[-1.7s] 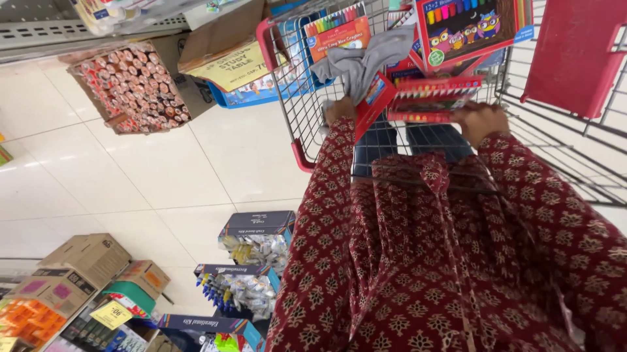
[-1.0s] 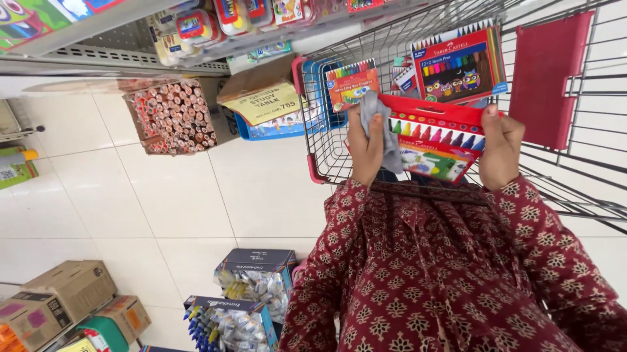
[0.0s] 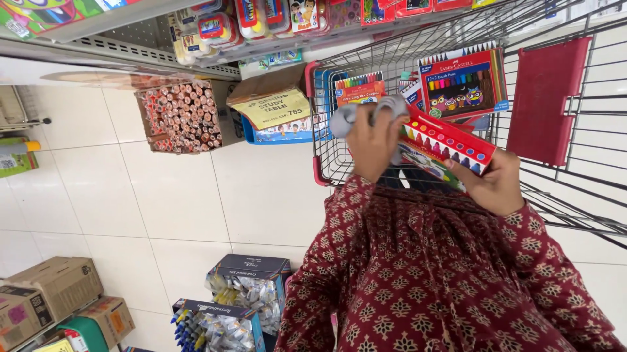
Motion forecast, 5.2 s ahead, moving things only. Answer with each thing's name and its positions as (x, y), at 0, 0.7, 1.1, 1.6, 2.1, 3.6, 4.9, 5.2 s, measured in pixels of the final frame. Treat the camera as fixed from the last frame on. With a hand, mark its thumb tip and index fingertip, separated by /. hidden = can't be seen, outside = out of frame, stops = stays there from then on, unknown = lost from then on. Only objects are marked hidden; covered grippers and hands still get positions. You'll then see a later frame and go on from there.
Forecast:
grey cloth: (364, 115) (360, 105) (413, 144) (369, 102) (416, 152) (449, 99) (369, 100) (355, 130)
red dinosaur marker pack: (443, 147) (449, 146) (428, 128) (443, 158) (451, 115) (495, 133) (485, 114) (478, 120)
left hand: (402, 124)/(395, 116) (401, 110)/(381, 108) (492, 161)/(477, 153) (384, 110)/(370, 109) (474, 188)/(480, 179) (489, 160)/(482, 130) (377, 112)/(362, 95) (447, 193)/(438, 126)
right hand: (449, 163)/(453, 138) (461, 165)/(462, 146) (463, 174)/(463, 160) (458, 169)/(461, 146) (546, 115)/(494, 106) (564, 159)/(510, 103) (509, 144)/(498, 109) (484, 125)/(468, 107)

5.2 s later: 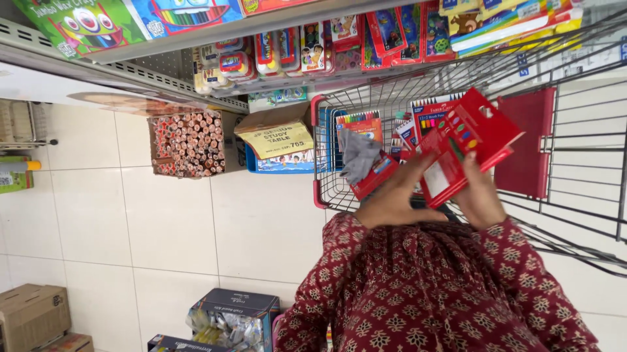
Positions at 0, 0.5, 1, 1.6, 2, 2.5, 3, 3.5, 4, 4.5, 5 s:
grey cloth: (359, 154) (359, 154) (359, 154) (359, 154) (359, 154) (359, 154) (359, 154) (359, 154) (359, 152) (410, 152) (397, 154)
red dinosaur marker pack: (466, 147) (412, 108) outside outside outside outside hidden hidden hidden hidden hidden
red dinosaur marker pack: (416, 180) (416, 180) (416, 180) (416, 180) (416, 180) (416, 180) (416, 180) (416, 180) (423, 178) (438, 161) (434, 168)
left hand: (440, 213)/(432, 152) (357, 142)/(354, 113) outside outside outside outside (335, 111)/(335, 107) (361, 173)/(348, 160) (371, 168)/(364, 167) (432, 178)/(427, 162) (422, 183)/(419, 166)
right hand: (472, 153)/(457, 139) (423, 168)/(469, 97) (339, 24)/outside outside outside outside (430, 126)/(427, 119) (438, 190)/(463, 158) (442, 186)/(450, 176) (433, 171)/(434, 154) (432, 184)/(431, 171)

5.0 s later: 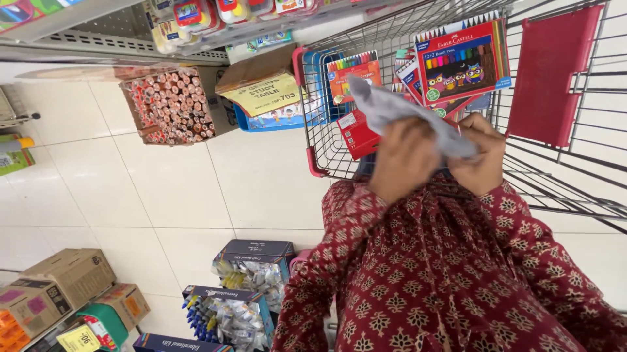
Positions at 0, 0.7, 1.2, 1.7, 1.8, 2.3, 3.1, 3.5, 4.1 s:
grey cloth: (407, 115) (404, 135) (391, 138) (374, 131) (398, 144) (348, 116) (420, 118) (410, 71) (370, 73)
red dinosaur marker pack: (449, 127) (443, 144) (443, 144) (432, 151) (415, 136) (440, 111) (442, 101) (447, 138) (437, 122)
left hand: (435, 149)/(433, 132) (423, 143)/(428, 132) (430, 145)/(432, 131) (403, 141)/(400, 133) (437, 149)/(436, 138) (374, 139)/(352, 128) (470, 188)/(487, 159) (439, 105)/(427, 65) (345, 105)/(340, 87)
right hand: (446, 147)/(445, 133) (436, 154)/(443, 137) (441, 152)/(445, 132) (444, 146)/(444, 132) (448, 138)/(446, 131) (531, 91)/(483, 78) (527, 111)/(462, 105) (521, 115)/(462, 92) (523, 106)/(474, 83)

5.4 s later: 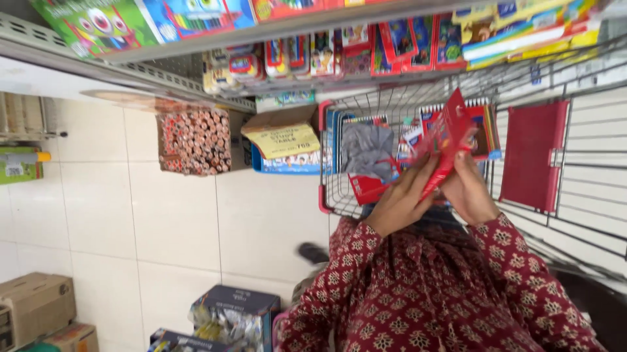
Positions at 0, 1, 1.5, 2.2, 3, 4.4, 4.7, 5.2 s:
red dinosaur marker pack: (443, 145) outside outside outside outside outside outside outside
left hand: (437, 191)/(433, 154) outside outside outside outside outside outside outside
right hand: (458, 152)/(442, 134) outside outside outside outside outside outside outside

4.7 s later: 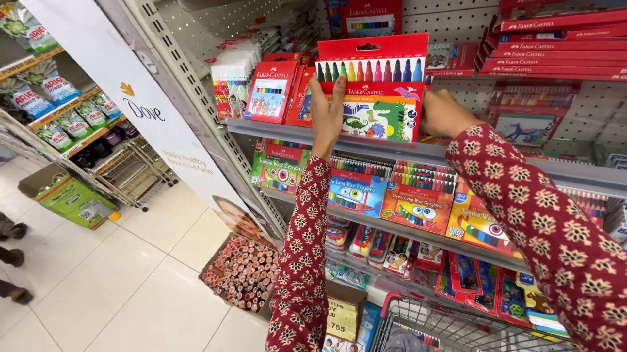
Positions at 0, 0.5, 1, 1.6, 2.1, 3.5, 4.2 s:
red dinosaur marker pack: (372, 90) (371, 92) (369, 89) (374, 88) (375, 95) (374, 103) hidden
left hand: (341, 79)/(330, 78) (343, 79)/(332, 81) (342, 77)/(325, 77) (337, 93)/(323, 90) (335, 104)/(323, 102) (407, 207)/(398, 197) (452, 346)/(449, 346)
right hand: (417, 123)/(419, 103) (422, 143)/(410, 122) (410, 127)/(409, 104) (409, 129)/(416, 111) (407, 133)/(413, 117) (454, 213)/(474, 215) outside

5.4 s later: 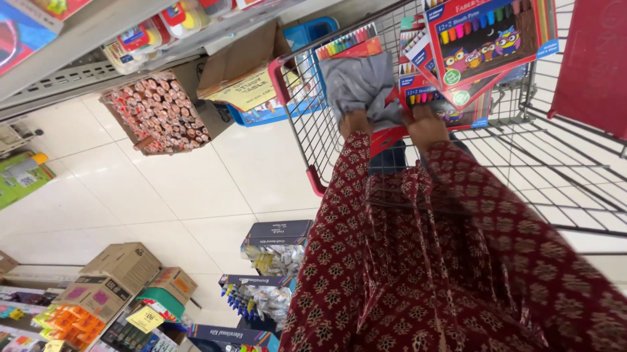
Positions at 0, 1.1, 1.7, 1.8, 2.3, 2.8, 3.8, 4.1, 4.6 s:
grey cloth: (361, 86) (351, 104) (416, 153) (396, 140) (417, 158) (401, 150) (410, 158) (415, 139) (422, 117)
red Faber-Castell pen box with blue picture: (392, 125) (428, 159) (388, 155) (427, 173) (410, 147) (449, 199) (415, 225) (417, 222) (420, 213)
left hand: (375, 121)/(362, 116) (367, 150)/(346, 133) (473, 250)/(481, 242) (435, 216)/(447, 220) (440, 234)/(447, 234) (431, 244)/(440, 235) (405, 230)/(384, 195) (414, 191)/(392, 173) (388, 169)/(368, 153)
right hand: (411, 120)/(402, 108) (471, 167)/(475, 136) (448, 210)/(462, 189) (455, 203)/(472, 187) (457, 187)/(458, 171) (454, 205)/(456, 185) (431, 230)/(430, 200) (432, 225)/(432, 196) (441, 222)/(447, 200)

